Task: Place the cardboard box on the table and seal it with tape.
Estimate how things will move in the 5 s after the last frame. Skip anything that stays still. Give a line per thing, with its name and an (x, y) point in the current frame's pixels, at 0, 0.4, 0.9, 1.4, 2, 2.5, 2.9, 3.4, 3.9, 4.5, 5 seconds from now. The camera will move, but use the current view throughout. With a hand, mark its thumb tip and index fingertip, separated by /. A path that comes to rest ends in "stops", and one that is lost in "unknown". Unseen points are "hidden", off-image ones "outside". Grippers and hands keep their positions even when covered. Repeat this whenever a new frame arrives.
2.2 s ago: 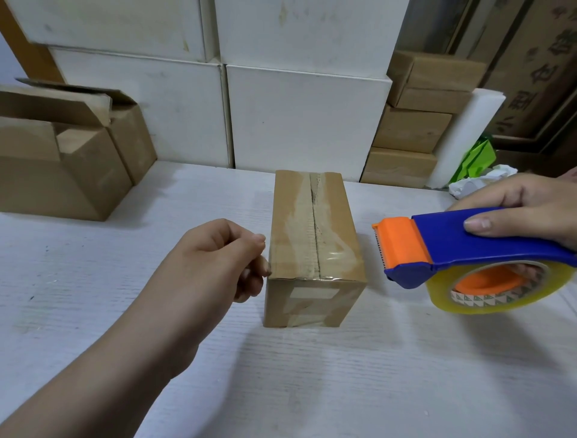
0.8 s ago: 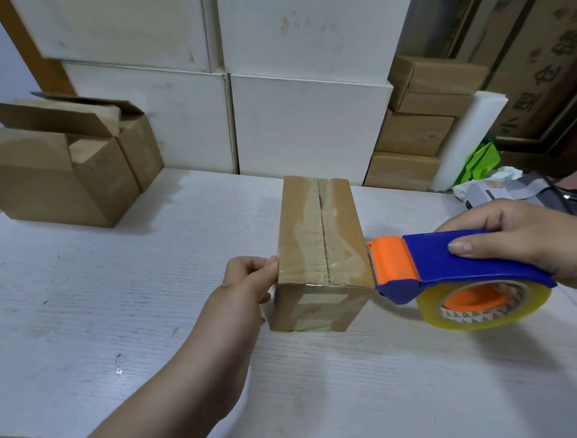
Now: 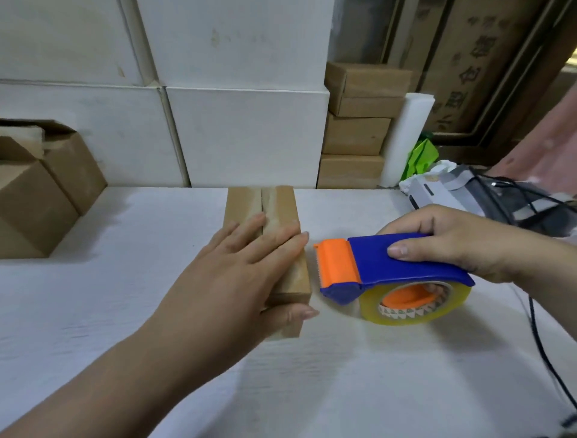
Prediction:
blue and orange tape dispenser: (398, 274) (404, 271) (403, 270) (406, 248) (419, 259) (416, 265) (418, 267) (394, 265) (375, 296) hidden hidden
small brown cardboard box: (266, 257) (269, 257) (268, 259) (266, 258) (265, 258) (265, 258) (265, 257) (266, 257) (264, 249) (268, 267) (271, 279)
left hand: (315, 312)/(303, 243) (311, 308)/(300, 245) (310, 308)/(302, 245) (309, 307)/(307, 269) (304, 308)/(306, 276) (304, 308)/(305, 275) (302, 309)/(304, 277) (303, 307)/(306, 274) (301, 311)/(310, 279) unknown
right hand: (391, 248)/(362, 254) (409, 252)/(372, 249) (388, 259)/(367, 254) (341, 234)/(352, 243) (398, 231)/(378, 244) (412, 236)/(377, 245) (418, 239)/(381, 245) (363, 252)/(349, 259) (335, 279)/(352, 261) unknown

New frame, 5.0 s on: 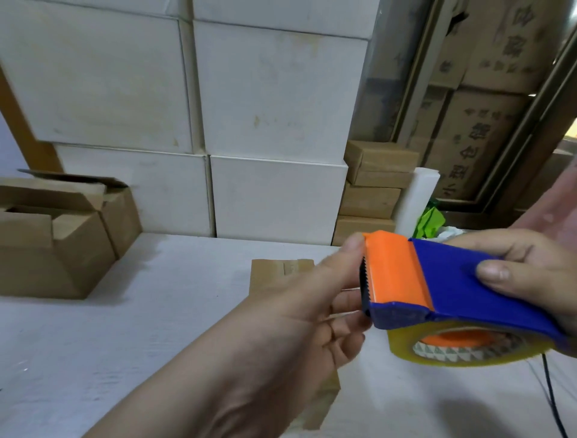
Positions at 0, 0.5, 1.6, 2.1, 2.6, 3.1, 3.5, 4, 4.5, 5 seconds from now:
blue and orange tape dispenser: hidden hidden (408, 263) (385, 253) (381, 251) (380, 254) (382, 260) (376, 267) (369, 271) (380, 278)

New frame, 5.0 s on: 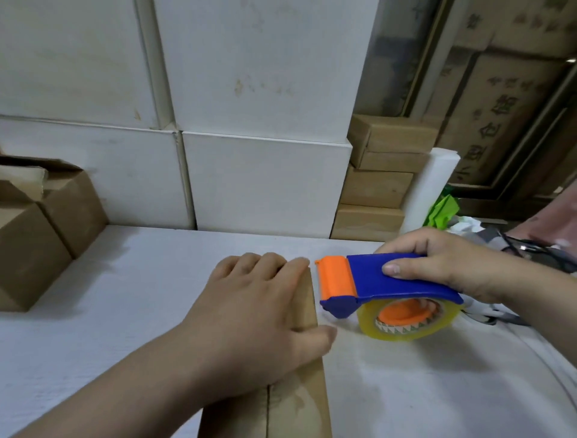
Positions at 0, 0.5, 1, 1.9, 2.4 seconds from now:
blue and orange tape dispenser: (394, 293) (421, 296) (408, 292) (358, 297) (390, 331)
left hand: (339, 322)/(319, 256) (332, 318)/(321, 254) (338, 324)/(322, 256) (328, 323)/(325, 285) (314, 307)/(338, 274)
right hand: (376, 267)/(362, 270) (428, 274)/(387, 270) (369, 272)/(365, 277) (340, 274)/(375, 265) (370, 318)/(388, 294)

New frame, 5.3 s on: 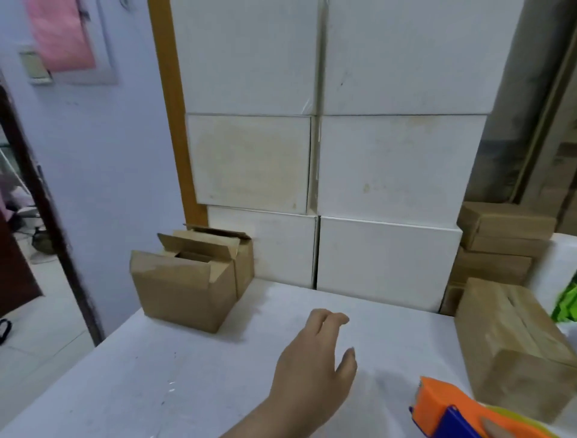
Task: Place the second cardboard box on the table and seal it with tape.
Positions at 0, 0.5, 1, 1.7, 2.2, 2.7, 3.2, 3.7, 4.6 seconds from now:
blue and orange tape dispenser: hidden hidden (469, 420) hidden hidden hidden hidden (509, 428) (509, 428)
small brown cardboard box: (183, 289) (183, 289) (183, 289) (183, 289) (183, 289) (187, 292) (189, 296) (207, 304) (365, 368)
left hand: (356, 348)/(353, 317) (333, 365)/(335, 338) (332, 375)/(337, 352) (206, 222)/(210, 224) (138, 270)/(145, 245) (163, 246)/(168, 226) (167, 258)/(174, 253) (185, 266)/(190, 277) (369, 362)/(355, 336)

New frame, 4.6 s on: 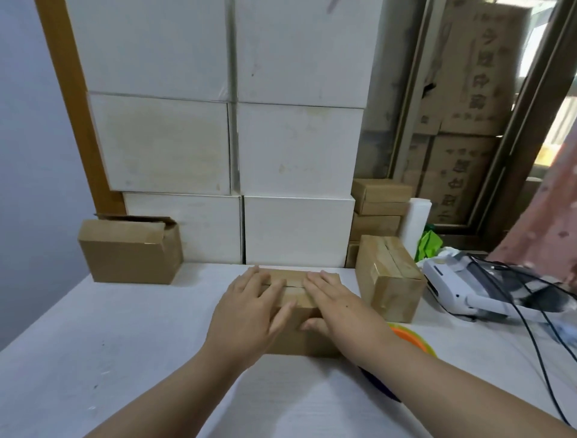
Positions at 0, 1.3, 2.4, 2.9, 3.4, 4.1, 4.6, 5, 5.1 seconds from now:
blue and orange tape dispenser: (401, 352) (404, 385) (344, 295) (345, 293) (324, 290) (345, 294) (379, 285) hidden hidden
small brown cardboard box: (288, 312) (306, 336) (312, 342) stops
left hand: (289, 301)/(278, 287) (303, 346)/(297, 310) (292, 330)/(304, 316) (300, 206)/(303, 243) (252, 281)/(256, 284) (233, 289)/(231, 308) (246, 330)/(244, 345) unknown
right hand: (299, 318)/(301, 272) (383, 355)/(389, 340) (361, 239)/(333, 253) (357, 247)/(330, 263) (300, 238)/(306, 271) (286, 252)/(310, 281) (300, 265)/(326, 282) unknown

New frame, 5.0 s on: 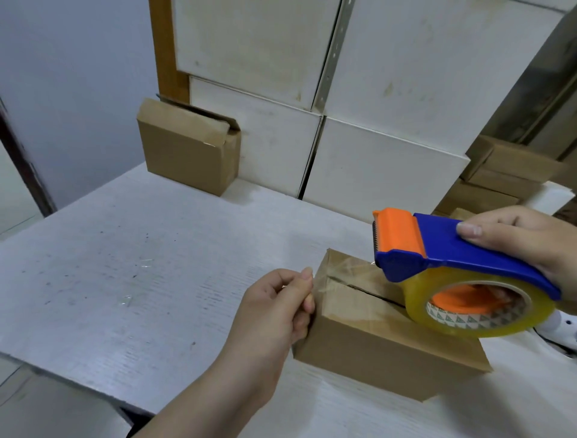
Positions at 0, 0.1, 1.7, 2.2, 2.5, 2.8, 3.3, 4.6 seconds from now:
blue and orange tape dispenser: hidden hidden hidden (471, 273) (470, 273) (476, 276) (491, 280) (552, 324)

